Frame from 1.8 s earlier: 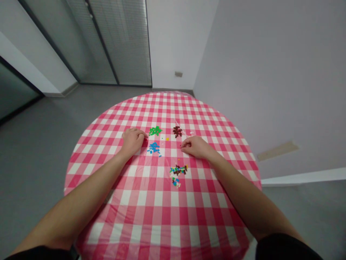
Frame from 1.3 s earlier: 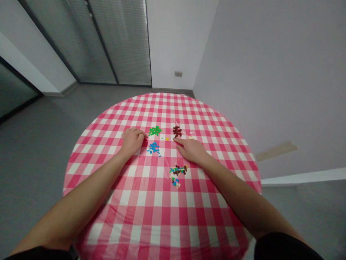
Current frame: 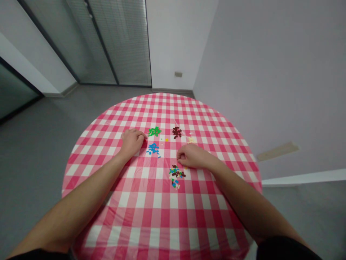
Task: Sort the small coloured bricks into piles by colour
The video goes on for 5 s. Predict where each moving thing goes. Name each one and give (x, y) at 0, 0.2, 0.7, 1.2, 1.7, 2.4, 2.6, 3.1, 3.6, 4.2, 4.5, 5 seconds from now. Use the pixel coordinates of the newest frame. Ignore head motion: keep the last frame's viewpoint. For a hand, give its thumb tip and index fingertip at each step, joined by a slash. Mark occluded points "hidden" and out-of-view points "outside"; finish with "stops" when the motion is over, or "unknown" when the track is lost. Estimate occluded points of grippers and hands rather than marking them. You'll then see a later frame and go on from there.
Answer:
small brown brick: (178, 160) (176, 142) (175, 137) hidden hidden hidden hidden hidden hidden hidden hidden hidden
small yellow brick: hidden (174, 144) (174, 144) (172, 145) (171, 150) (168, 143) (167, 142) hidden hidden hidden hidden hidden
small yellow brick: (185, 168) (185, 168) (185, 168) (185, 168) (185, 168) (185, 168) (185, 168) (184, 165) (177, 154) (174, 149) (172, 149) (171, 146)
right hand: (181, 159)/(179, 162) (178, 142)/(177, 144) (182, 143)/(176, 140) (177, 148)/(172, 148) (173, 149)/(174, 151) (172, 147)/(167, 144) (172, 147)/(168, 142) (187, 165)/(185, 167) (179, 154)/(177, 157) (178, 150)/(173, 150) (176, 151)/(174, 153) (172, 147)/(171, 149)

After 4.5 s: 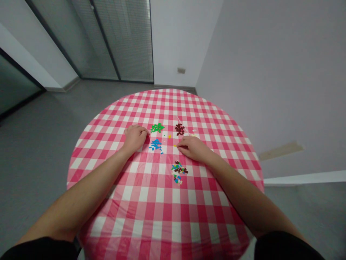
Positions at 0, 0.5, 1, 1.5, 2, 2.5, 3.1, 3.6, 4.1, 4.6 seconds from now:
small yellow brick: (175, 146) (173, 143) (171, 139) (170, 139) hidden hidden hidden hidden hidden hidden
small brown brick: hidden hidden (176, 162) (176, 162) (176, 162) (174, 162) (174, 150) (178, 135) hidden hidden
right hand: (179, 148)/(176, 150) (174, 144)/(173, 145) (173, 141)/(175, 142) (174, 143)/(171, 142) (178, 161)/(174, 165) (176, 164)/(174, 167) (176, 151)/(174, 152) (179, 136)/(178, 136) (176, 159)/(173, 160) (177, 160)/(175, 163)

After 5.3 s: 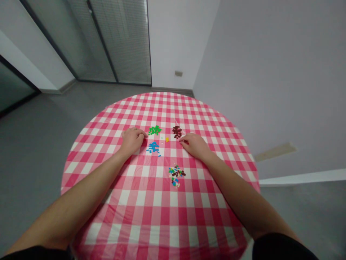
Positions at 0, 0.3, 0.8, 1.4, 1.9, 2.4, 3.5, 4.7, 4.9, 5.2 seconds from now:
small brown brick: hidden hidden hidden (176, 167) (179, 140) (180, 140) hidden hidden hidden hidden
small brown brick: hidden hidden hidden hidden hidden hidden (183, 168) (181, 152) stops
right hand: (181, 141)/(179, 142) (181, 138)/(179, 138) (177, 163)/(173, 165) (176, 169)/(177, 170) (180, 139)/(179, 140) (181, 141)/(178, 141) (189, 169)/(182, 170) (183, 150)/(180, 153) (183, 144)/(182, 146) (183, 140)/(183, 141)

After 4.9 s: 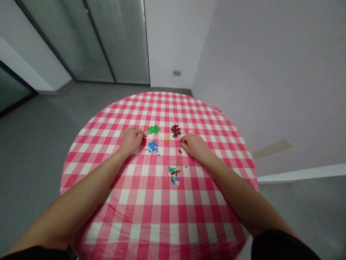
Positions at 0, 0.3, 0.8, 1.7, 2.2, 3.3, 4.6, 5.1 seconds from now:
small brown brick: (180, 152) (180, 152) (180, 152) (178, 137) hidden hidden hidden hidden
right hand: (182, 142)/(181, 145) (182, 138)/(182, 140) (182, 140)/(180, 138) (180, 141)/(180, 141) (176, 172)/(173, 175) (183, 141)/(184, 144) (179, 172)/(174, 176) (180, 170)/(176, 172)

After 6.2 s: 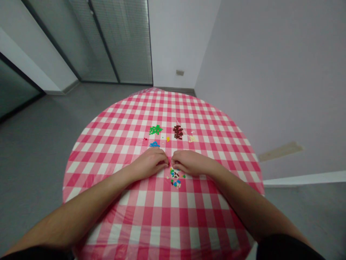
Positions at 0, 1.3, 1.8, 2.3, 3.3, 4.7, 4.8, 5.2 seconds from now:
small blue brick: (168, 163) (155, 151) hidden hidden hidden hidden hidden hidden
small blue brick: hidden hidden (185, 166) (178, 157) (175, 150) (167, 155) (167, 155) (163, 154)
left hand: (168, 164)/(168, 166) (154, 152)/(156, 153) (173, 175)/(173, 178) (172, 177)/(174, 179) (172, 172)/(172, 174) (149, 157)/(151, 160) (151, 158)/(152, 161) (151, 156)/(155, 158)
right hand: (174, 166)/(173, 168) (166, 153)/(160, 152) (190, 166)/(186, 168) (183, 158)/(180, 161) (184, 156)/(175, 153) (172, 156)/(166, 156) (172, 156)/(166, 156) (170, 156)/(162, 154)

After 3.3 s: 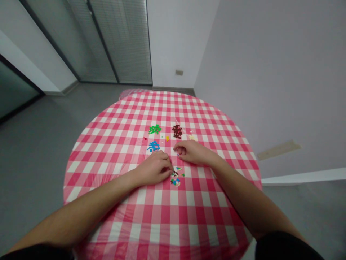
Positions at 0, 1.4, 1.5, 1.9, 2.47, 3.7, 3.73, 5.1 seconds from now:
small blue brick: (175, 149) (167, 154) (166, 154) (162, 153) hidden hidden hidden hidden
small green brick: hidden hidden hidden hidden hidden (173, 163) (173, 163) (161, 131)
left hand: (171, 171)/(172, 173) (149, 157)/(151, 159) (150, 157)/(152, 160) (151, 155)/(155, 157) (168, 171)/(171, 173) (168, 169)/(170, 172) (168, 170)/(170, 173) (141, 132)/(143, 132)
right hand: (184, 155)/(175, 152) (171, 155)/(165, 156) (171, 155)/(166, 155) (169, 156)/(162, 154) (172, 158)/(167, 159) (175, 163)/(174, 165) (176, 162)/(174, 164) (164, 134)/(164, 137)

